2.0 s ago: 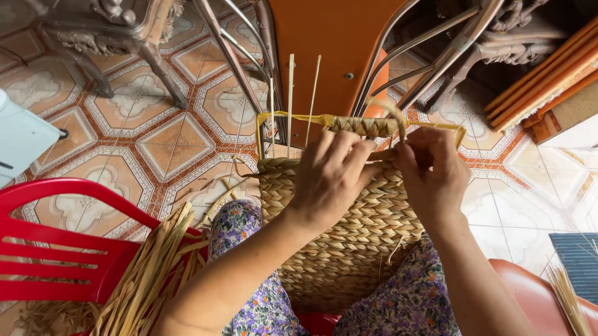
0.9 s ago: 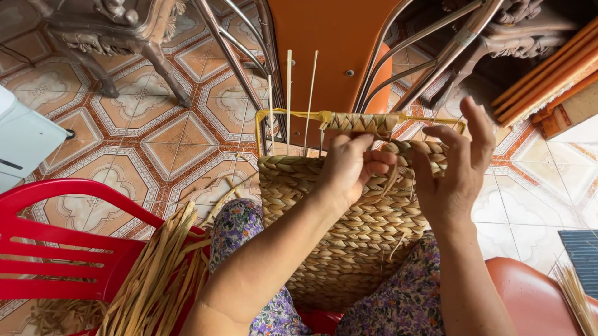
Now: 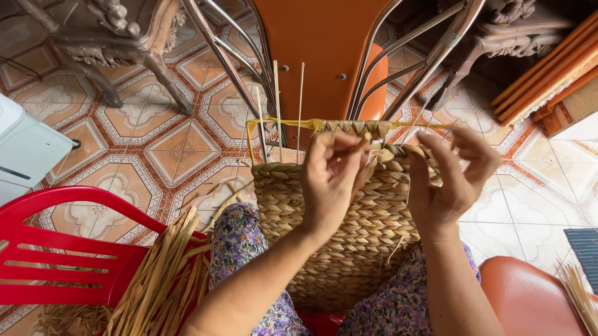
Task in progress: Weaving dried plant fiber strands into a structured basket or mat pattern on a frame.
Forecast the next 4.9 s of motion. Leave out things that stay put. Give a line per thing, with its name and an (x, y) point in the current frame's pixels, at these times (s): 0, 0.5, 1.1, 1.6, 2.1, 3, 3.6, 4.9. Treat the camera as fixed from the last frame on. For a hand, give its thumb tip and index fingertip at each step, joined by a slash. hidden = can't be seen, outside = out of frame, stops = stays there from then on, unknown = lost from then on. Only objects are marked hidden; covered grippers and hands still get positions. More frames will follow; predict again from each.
short dried fiber strand: (366, 154) (427, 144) (404, 152) (388, 144) (393, 155) (370, 162) (395, 140) (417, 131)
left hand: (356, 152)/(354, 147) (385, 167)/(381, 151) (359, 152)/(371, 143) (373, 162)/(376, 139) (395, 154)/(393, 124) (379, 145)/(378, 142) (375, 149)/(381, 133) (400, 134)/(398, 131)
right hand: (411, 151)/(420, 139) (413, 142)/(412, 140) (401, 165)/(405, 154) (401, 135)/(387, 124) (406, 130)/(402, 127) (413, 149)/(408, 130) (396, 144)/(403, 137) (410, 154)/(414, 138)

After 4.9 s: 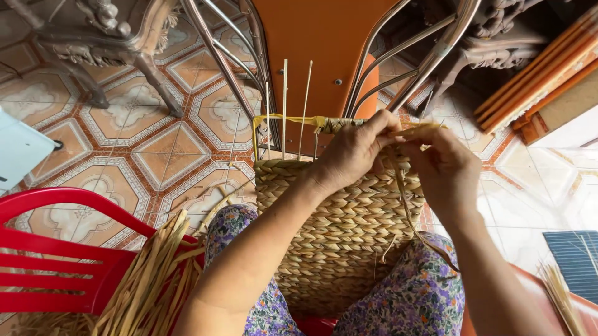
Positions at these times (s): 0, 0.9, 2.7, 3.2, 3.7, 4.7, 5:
woven fiber panel on yellow wire frame: (338, 219) (339, 216) hidden (345, 207) (351, 221) (341, 215) (343, 219)
short dried fiber strand: (416, 131) (416, 145) hidden hidden hidden hidden hidden
long dried fiber strand: hidden hidden (178, 240) (363, 250) (423, 140) (400, 138) (421, 153)
left hand: (398, 134)/(396, 131) (360, 134)/(366, 128) (182, 243)/(179, 240) (348, 250)/(352, 247) (415, 152)/(417, 136) (399, 144)/(392, 138) (404, 130)/(399, 124)
right hand: (408, 154)/(412, 137) (426, 147)/(438, 158) unknown

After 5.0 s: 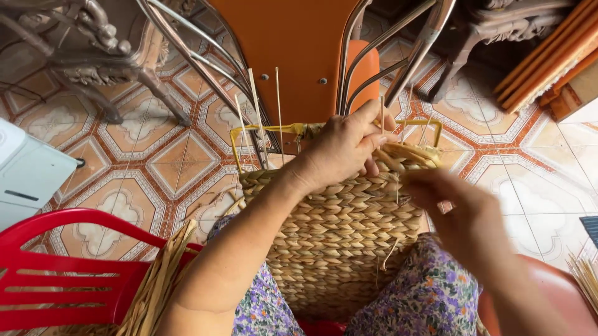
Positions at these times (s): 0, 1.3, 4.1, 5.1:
long dried fiber strand: (406, 154) (428, 194) hidden hidden
left hand: (389, 132)/(384, 126) (403, 137)/(408, 137) (192, 285)/(193, 281) (289, 233)/(298, 221)
right hand: (411, 191)/(410, 178) (459, 148)/(460, 128) unknown

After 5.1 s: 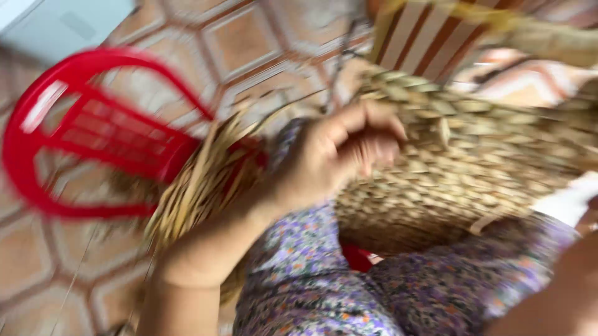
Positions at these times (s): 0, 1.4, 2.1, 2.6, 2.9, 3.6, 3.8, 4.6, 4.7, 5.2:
woven fiber panel on yellow wire frame: (448, 154) (526, 144) (517, 153) (507, 154) (509, 155) (501, 153) stops
long dried fiber strand: hidden outside outside outside (597, 108) outside (583, 128) (588, 152) (594, 156) (590, 143)
left hand: (391, 150)/(401, 141) (586, 101)/outside outside outside outside outside outside outside stops
right hand: (564, 214)/(564, 193) outside outside (582, 131)/outside outside outside (567, 145)/outside (584, 144)/outside outside (574, 145)/outside

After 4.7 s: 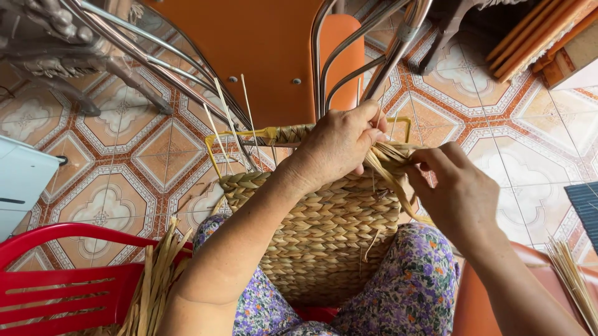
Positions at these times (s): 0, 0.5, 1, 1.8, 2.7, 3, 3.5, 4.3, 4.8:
long dried fiber strand: (397, 189) (393, 180) (418, 164) hidden (406, 189) (408, 188) (414, 160) (404, 105) (417, 99)
long dried fiber strand: (402, 154) (404, 150) (409, 142) (411, 123) (405, 138) (395, 144) (414, 150) (405, 156) (406, 169)
left hand: (383, 130)/(380, 128) (384, 129)/(380, 130) (392, 155)/(395, 147) (386, 144)/(386, 127) (400, 136)/(402, 130) (371, 138)/(371, 125) (398, 132)/(391, 128) (395, 170)/(401, 157) (399, 163)/(396, 150)
right hand: (410, 170)/(417, 159) (384, 184)/(406, 156) (418, 142)/(419, 137) (404, 140)/(413, 136) (405, 149)/(414, 133) (412, 144)/(418, 138) (443, 180)/(436, 158) (401, 141)/(400, 129) (415, 130)/(401, 121)

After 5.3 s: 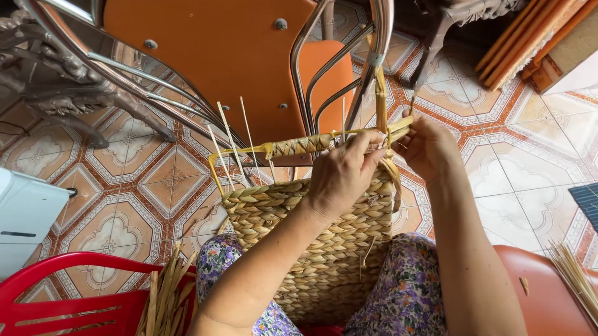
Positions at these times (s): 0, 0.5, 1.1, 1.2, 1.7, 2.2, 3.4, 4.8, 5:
woven fiber panel on yellow wire frame: (314, 227) (320, 226) (322, 228) (320, 227) (315, 226) (311, 223) (316, 224) (310, 211) (311, 218)
long dried fiber strand: (381, 98) (375, 183) (404, 184) (404, 184) (404, 184) (466, 172) (384, 151) (327, 154) (330, 196)
long dried fiber strand: (400, 126) (416, 115) (452, 111) (459, 107) (437, 77) (340, 234) (365, 235) (375, 240) (375, 240)
left hand: (383, 151)/(375, 142) (383, 150)/(374, 141) (318, 139)/(322, 131) (367, 151)/(367, 143) (396, 139)/(393, 132) (395, 152)/(396, 144) (371, 139)/(371, 132) (339, 263)/(372, 218) (279, 262)/(297, 218)
right hand: (415, 119)/(405, 116) (439, 100)/(429, 108) (476, 95)/(469, 94) (500, 85)/(486, 82) (417, 141)/(412, 139) (396, 133)/(393, 132) (388, 149)/(384, 143) (383, 143)/(381, 128) (386, 151)/(392, 131)

